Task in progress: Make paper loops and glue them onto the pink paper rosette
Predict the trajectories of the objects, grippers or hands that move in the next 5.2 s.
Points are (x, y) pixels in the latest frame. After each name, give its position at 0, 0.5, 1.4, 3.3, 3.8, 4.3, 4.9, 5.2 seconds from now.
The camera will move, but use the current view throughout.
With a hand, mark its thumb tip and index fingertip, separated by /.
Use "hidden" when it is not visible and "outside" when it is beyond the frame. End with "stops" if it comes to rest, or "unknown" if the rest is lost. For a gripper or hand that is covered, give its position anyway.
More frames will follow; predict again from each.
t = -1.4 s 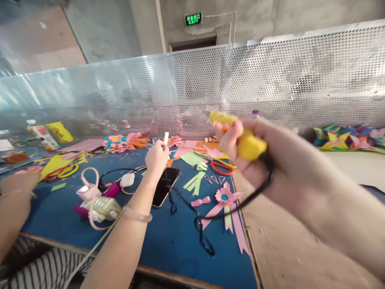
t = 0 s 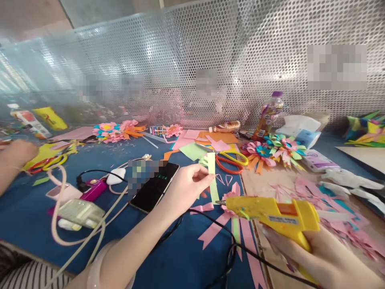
yellow hot glue gun: (279, 213) (279, 219) (281, 220) hidden hidden (126, 146) stops
light green paper strip: (213, 177) (213, 178) (210, 176) (129, 129) (135, 131) (178, 145) (245, 214) (250, 228)
left hand: (215, 176)/(213, 182) (215, 177)/(212, 183) (212, 175)/(210, 181) (136, 130)/(137, 134) (143, 132)/(141, 135) (181, 145)/(184, 146) (250, 207)/(250, 214) (254, 215)/(256, 216)

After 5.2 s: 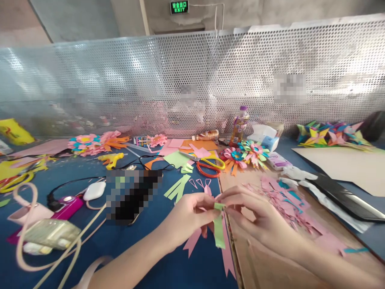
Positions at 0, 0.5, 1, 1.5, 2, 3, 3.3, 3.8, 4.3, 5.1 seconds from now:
light green paper strip: (219, 222) (218, 218) (221, 207) (223, 204) (222, 207) (222, 208) (222, 208) (224, 213) stops
left hand: (222, 211)/(225, 212) (222, 212)/(222, 213) (219, 212)/(221, 208) (221, 210)/(224, 203) (219, 209)/(221, 206) (218, 209)/(221, 210) (219, 208)/(220, 208) (221, 213)/(223, 213) (221, 213)/(222, 213) (228, 233)/(226, 217)
right hand: (231, 212)/(219, 210) (225, 233)/(218, 206) (224, 220)/(222, 209) (226, 215)/(225, 211) (224, 214)/(226, 214) (222, 213)/(223, 214) (223, 214)/(223, 215) (229, 212)/(228, 210) (228, 213)/(228, 214) (228, 208)/(228, 212)

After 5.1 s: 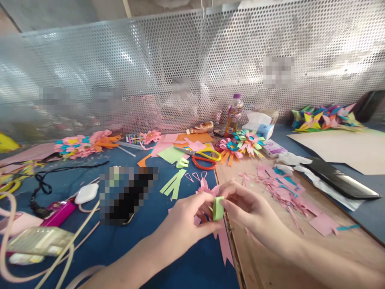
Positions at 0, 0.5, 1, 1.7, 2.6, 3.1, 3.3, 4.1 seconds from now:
left hand: (223, 225)/(222, 209) (224, 230)/(219, 212) (224, 232)/(224, 214) (222, 220)/(226, 220) (222, 222)/(225, 222) stops
right hand: (222, 201)/(223, 204) (222, 203)/(223, 206) (222, 203)/(224, 207) (225, 205)/(227, 207) (226, 213)/(224, 207) (225, 211)/(223, 208) (225, 211)/(224, 210) (225, 209)/(227, 213)

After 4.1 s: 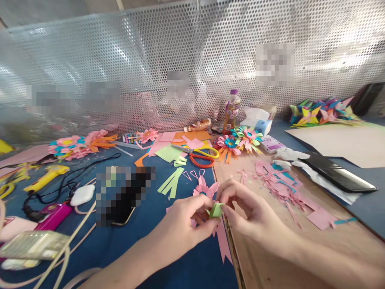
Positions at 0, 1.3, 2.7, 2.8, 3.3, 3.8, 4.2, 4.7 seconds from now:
light green paper strip: (216, 210) (216, 214) (209, 207) (215, 202) (215, 205) (215, 212) (215, 217) (216, 220)
left hand: (221, 220)/(223, 222) (220, 223)/(221, 224) (210, 212)/(214, 203) (210, 207)/(211, 196) (205, 211)/(208, 203) (207, 219)/(215, 210) (208, 218)/(214, 211) (207, 223)/(220, 212)
right hand: (223, 208)/(225, 211) (222, 210)/(223, 209) (233, 208)/(230, 207) (235, 206)/(233, 205) (234, 210)/(236, 211) (233, 214)/(234, 215) (233, 220)/(233, 220) (231, 220)/(232, 221)

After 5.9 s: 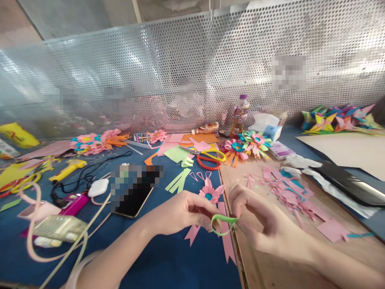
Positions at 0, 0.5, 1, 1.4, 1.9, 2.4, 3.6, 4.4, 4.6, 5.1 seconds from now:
light green paper strip: (223, 223) (223, 223) (222, 223) (223, 223) (223, 222) (222, 222) (221, 221) (225, 255) (226, 255) (223, 250)
left hand: (218, 227)/(226, 223) (216, 228)/(227, 225) (216, 227)/(227, 226) (216, 225)/(227, 223) (216, 227)/(228, 225) (214, 226)/(226, 223) (213, 225)/(224, 221) (213, 244)/(232, 248) (214, 243)/(235, 246) (216, 245)/(237, 249)
right hand: (240, 223)/(242, 224) (237, 222)/(241, 224) (240, 223)/(243, 224) (241, 224)/(242, 224) (241, 222)/(242, 222) (239, 222)/(239, 222) (237, 222)/(237, 220) (247, 274)/(238, 243) (246, 272)/(236, 246) (247, 258)/(231, 248)

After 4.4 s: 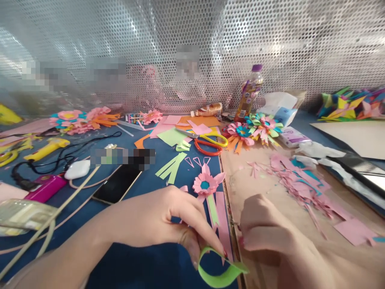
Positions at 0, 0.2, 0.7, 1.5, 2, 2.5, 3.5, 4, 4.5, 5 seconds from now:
light green paper strip: (220, 268) (221, 268) (218, 261) (211, 262) (209, 257) (210, 256) (217, 260) (214, 259) (214, 256) (227, 227)
left hand: (204, 251)/(231, 258) (206, 251)/(235, 257) (208, 254)/(238, 261) (209, 257)/(233, 264) (211, 255)/(236, 262) (211, 245)/(235, 258) (208, 250)/(234, 258) (208, 253)/(233, 257) (208, 252)/(234, 255) (211, 219)/(233, 210)
right hand: outside/(240, 254) outside/(237, 257) (253, 279)/(229, 260) (234, 254)/(234, 275) (235, 247)/(235, 270) (234, 251)/(231, 270) (234, 263)/(233, 268) (236, 265)/(231, 266) (238, 263)/(236, 265) (239, 234)/(245, 238)

